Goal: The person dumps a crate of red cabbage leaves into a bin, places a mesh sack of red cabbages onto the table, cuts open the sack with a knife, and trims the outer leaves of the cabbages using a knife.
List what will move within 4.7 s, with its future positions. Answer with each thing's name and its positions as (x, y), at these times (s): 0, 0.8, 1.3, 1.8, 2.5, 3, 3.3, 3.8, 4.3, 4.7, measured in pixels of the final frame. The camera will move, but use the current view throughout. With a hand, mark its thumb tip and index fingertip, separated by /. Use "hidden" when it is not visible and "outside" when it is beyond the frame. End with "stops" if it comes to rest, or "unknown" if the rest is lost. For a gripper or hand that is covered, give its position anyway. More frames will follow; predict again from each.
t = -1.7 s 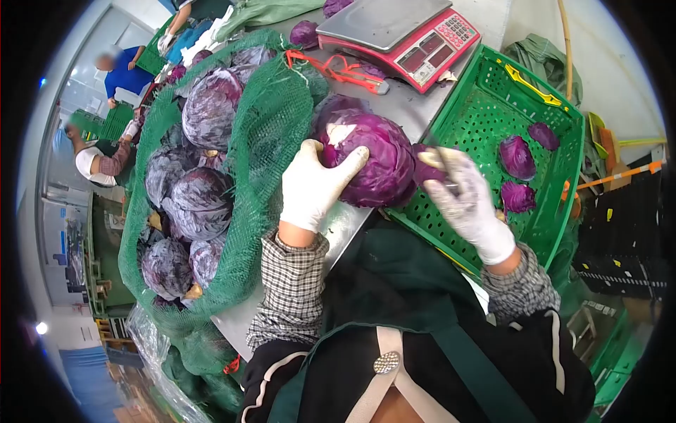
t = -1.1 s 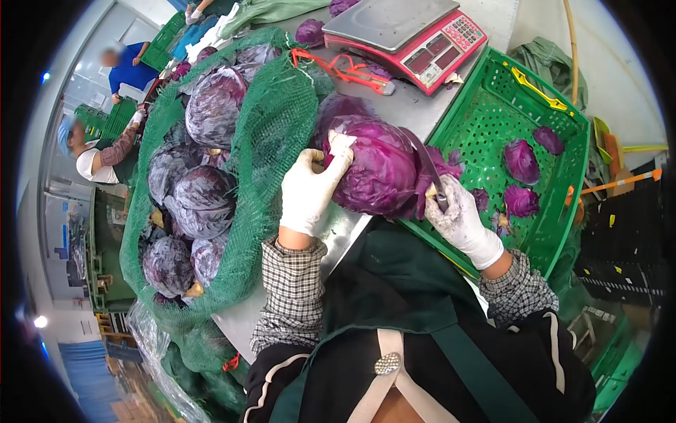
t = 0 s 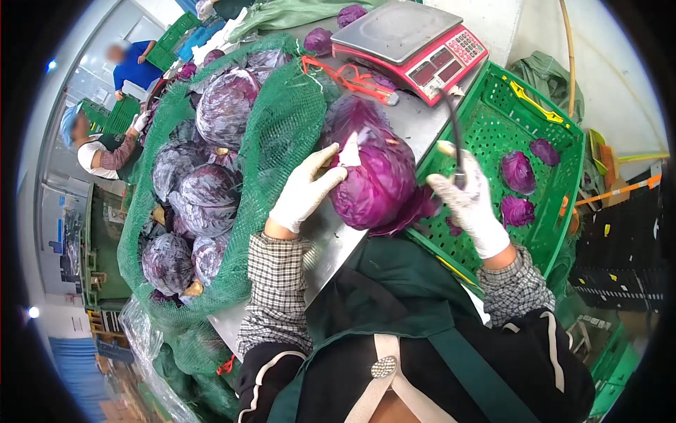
red cabbage head: (373, 180) (355, 188) (379, 193) (410, 198) (403, 189) (394, 194) (360, 201) (351, 190) (367, 196) (353, 188)
curved knife: (456, 140) (403, 172) (490, 125) (430, 161) (411, 153) (411, 118) (448, 125) (513, 182) (404, 160) (490, 175)
red cabbage leaf: hidden hidden hidden hidden hidden (423, 154) (430, 166) (489, 189) (489, 189) hidden
left hand: (345, 172)/(334, 150) (344, 218)/(314, 172) (370, 233)/(335, 164) (414, 238)/(392, 165) (418, 225)/(383, 157) (404, 227)/(359, 165) (346, 238)/(321, 183) (317, 210)/(318, 172) (349, 220)/(328, 174) (318, 203)/(321, 171)
right hand: (429, 181)/(443, 150) (411, 201)/(414, 192) (491, 159)/(495, 144) (449, 201)/(445, 175) (431, 182)/(435, 161) (428, 139)/(433, 147) (457, 147)/(458, 155) (508, 195)/(516, 188) (407, 208)/(411, 183) (473, 204)/(478, 198)

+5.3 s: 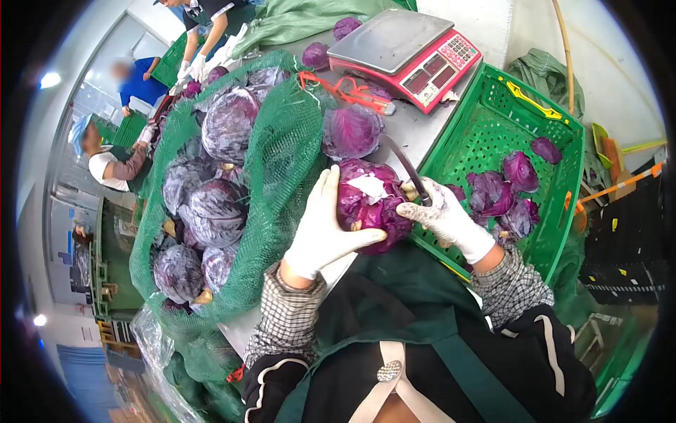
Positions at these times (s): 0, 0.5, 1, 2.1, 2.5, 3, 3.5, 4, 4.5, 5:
red cabbage head: (370, 205) (359, 198) (360, 202) (329, 241) (367, 221) (372, 222) (373, 210) (370, 230) (351, 231) (358, 219)
curved knife: (407, 168) (411, 153) (438, 166) (458, 170) (445, 162) (404, 167) (364, 173) (419, 146) (496, 141) (383, 176)
red cabbage leaf: hidden hidden (407, 220) (406, 195) (473, 176) (458, 161) (458, 161) (458, 161) hidden hidden
red cabbage leaf: hidden hidden hidden hidden hidden hidden hidden (411, 182) (467, 169) (488, 164)
left hand: (378, 239)/(334, 170) (359, 201)/(320, 163) (362, 214)/(327, 161) (331, 306)/(290, 240) (367, 254)/(328, 186) (387, 251)/(339, 190) (390, 235)/(346, 179) (367, 270)/(342, 208) (359, 266)/(308, 208) (363, 241)/(317, 187)
right hand: (399, 210)/(403, 191) (425, 176)/(429, 174) (421, 200)/(431, 175) (439, 197)/(440, 180) (443, 198)/(445, 182) (399, 216)/(396, 189) (386, 193)/(391, 180) (435, 164)/(439, 169) (496, 164)/(491, 173) (381, 224)/(386, 192)

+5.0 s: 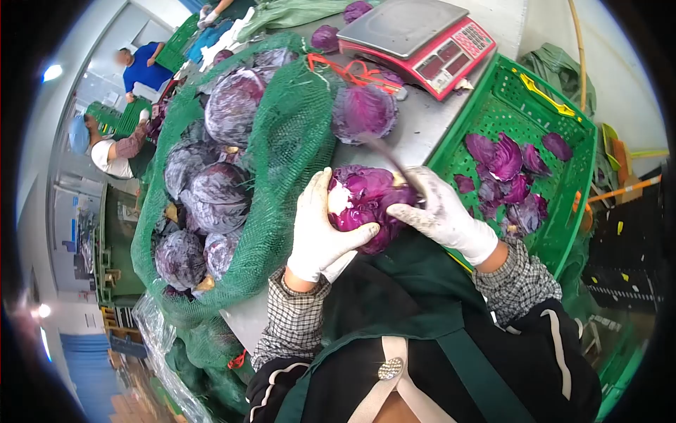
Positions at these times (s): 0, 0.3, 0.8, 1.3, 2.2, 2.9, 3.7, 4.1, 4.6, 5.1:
red cabbage head: (368, 207) (363, 203) (370, 176) (361, 142) (355, 134) (366, 187) (376, 195) (382, 197) (387, 197) (385, 192)
curved knife: (395, 163) (492, 183) (425, 152) (421, 153) (357, 135) (513, 121) (407, 155) (411, 160) (410, 168) (402, 170)
red cabbage leaf: hidden hidden hidden hidden hidden (463, 161) (504, 155) (504, 155) hidden hidden
red cabbage leaf: hidden hidden hidden hidden hidden hidden (417, 191) (413, 220) (501, 165) (501, 165)
left hand: (372, 230)/(326, 172) (359, 215)/(318, 173) (369, 230)/(327, 155) (373, 112)/(333, 130) (360, 99)/(336, 122) (366, 230)/(319, 173) (393, 234)/(345, 187) (397, 235)/(353, 185) (407, 238)/(367, 182) (411, 232)/(369, 179)
right hand: (392, 213)/(398, 180) (476, 193)/(484, 190) (404, 183)/(409, 162) (391, 187)/(403, 158) (354, 175)/(359, 158) (503, 149)/(506, 146) (409, 204)/(407, 163) (426, 219)/(428, 206) (429, 200)/(427, 177) (421, 208)/(422, 177)

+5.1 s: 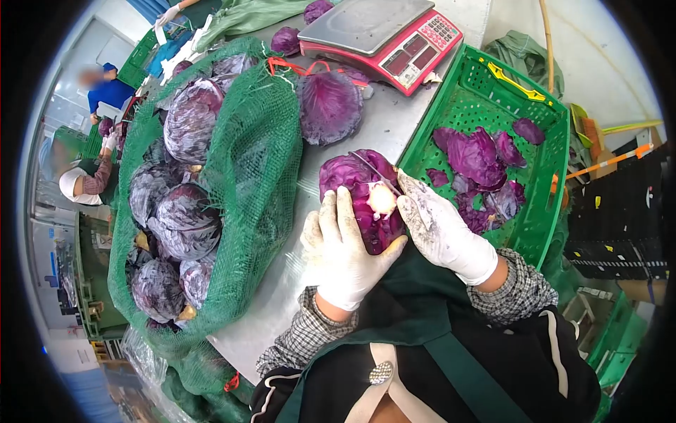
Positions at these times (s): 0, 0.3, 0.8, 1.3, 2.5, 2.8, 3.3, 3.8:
red cabbage head: (361, 200) (361, 189) (349, 180) (357, 186) (332, 210) (347, 207) (367, 210) (342, 196)
curved knife: (378, 174) (374, 153) (340, 133) (350, 134) (496, 123) (424, 135) (371, 157) (389, 190)
red cabbage leaf: hidden hidden hidden hidden (463, 153) (480, 157) stops
left hand: (393, 238)/(343, 189) (398, 223)/(356, 176) (384, 191)/(332, 157) (399, 197)/(349, 159) (339, 241)/(286, 194) (345, 250)/(310, 176) (378, 249)/(332, 181) (331, 192)/(293, 176)
right hand: (402, 213)/(400, 180) (395, 183)/(387, 165) (357, 134)/(372, 160) (369, 139)/(381, 163) (482, 152)/(486, 147) (434, 163)/(437, 149) (400, 184)/(396, 159) (380, 232)/(384, 196)

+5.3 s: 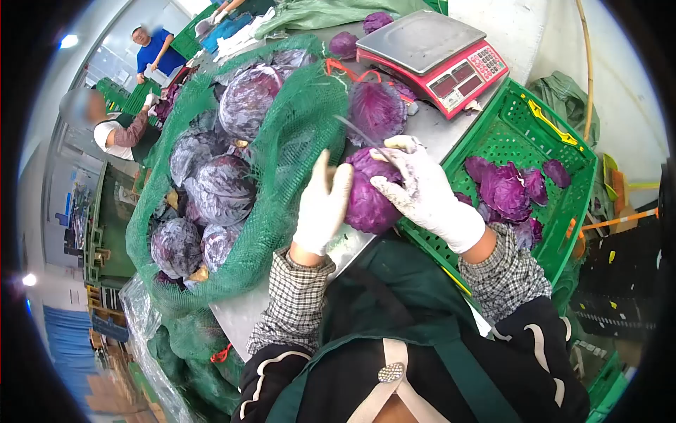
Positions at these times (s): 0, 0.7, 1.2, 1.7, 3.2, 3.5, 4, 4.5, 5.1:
red cabbage head: (369, 190) (369, 192) (363, 193) (373, 185) (345, 225) (340, 223) (359, 203) (372, 218) (391, 213)
curved knife: (369, 143) (423, 158) (474, 162) hidden (459, 160) (382, 202) (407, 202) (423, 187) (406, 188)
left hand: (348, 169)/(326, 157) (332, 177)/(334, 163) (335, 185)/(322, 166) (377, 175)/(351, 150) (342, 273)/(308, 233) (337, 271)/(296, 219) (344, 229)/(311, 184) (380, 247)/(333, 197) (421, 244)/(374, 189)
right hand: (377, 182)/(378, 157) (409, 199)/(415, 190) (454, 196)/(464, 171) (371, 227)/(395, 163) (443, 202)/(458, 162) (362, 245)/(363, 199) (409, 227)/(394, 193) (412, 214)/(396, 198) (425, 223)/(417, 200)

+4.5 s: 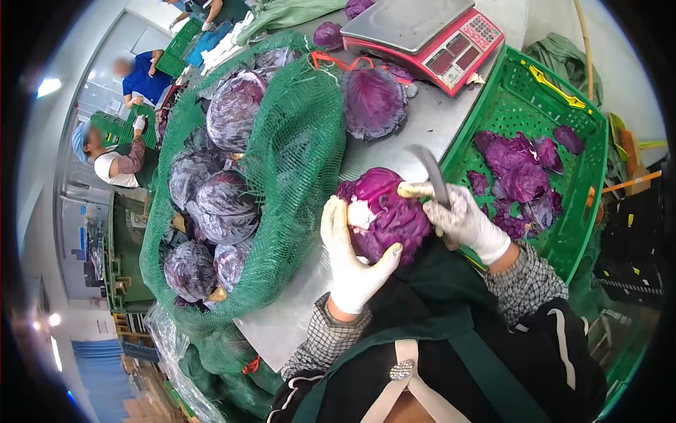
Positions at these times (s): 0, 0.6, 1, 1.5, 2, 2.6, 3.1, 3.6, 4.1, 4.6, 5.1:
red cabbage head: (384, 218) (403, 210) (397, 209) (384, 198) (382, 191) (388, 198) (359, 236) (356, 245) (361, 232) (396, 278) (187, 127)
curved knife: (435, 177) (416, 181) (423, 184) (406, 167) (387, 150) (407, 134) (431, 151) (460, 127) (437, 162) (419, 114) (477, 107)
red cabbage leaf: hidden hidden hidden hidden hidden hidden (407, 188) (429, 176) (511, 149) (511, 149) hidden
red cabbage leaf: hidden hidden hidden hidden hidden hidden hidden hidden hidden (405, 158) (517, 138)
left hand: (397, 247)/(338, 202) (440, 239)/(381, 188) (442, 238)/(389, 185) (428, 228)/(376, 168) (431, 204)/(371, 157) (426, 217)/(363, 172) (358, 272)/(312, 226) (318, 258)/(329, 229) (333, 233)/(362, 214) (334, 221)/(364, 202) (171, 157)/(204, 115)
right hand: (426, 208)/(408, 192) (442, 217)/(430, 192) (437, 211)/(437, 186) (416, 200)/(418, 182) (397, 155)/(410, 176) (415, 146)/(425, 160) (430, 178)/(435, 168) (454, 158)/(453, 145) (438, 228)/(427, 157) (426, 138)/(425, 132) (462, 130)/(467, 113)

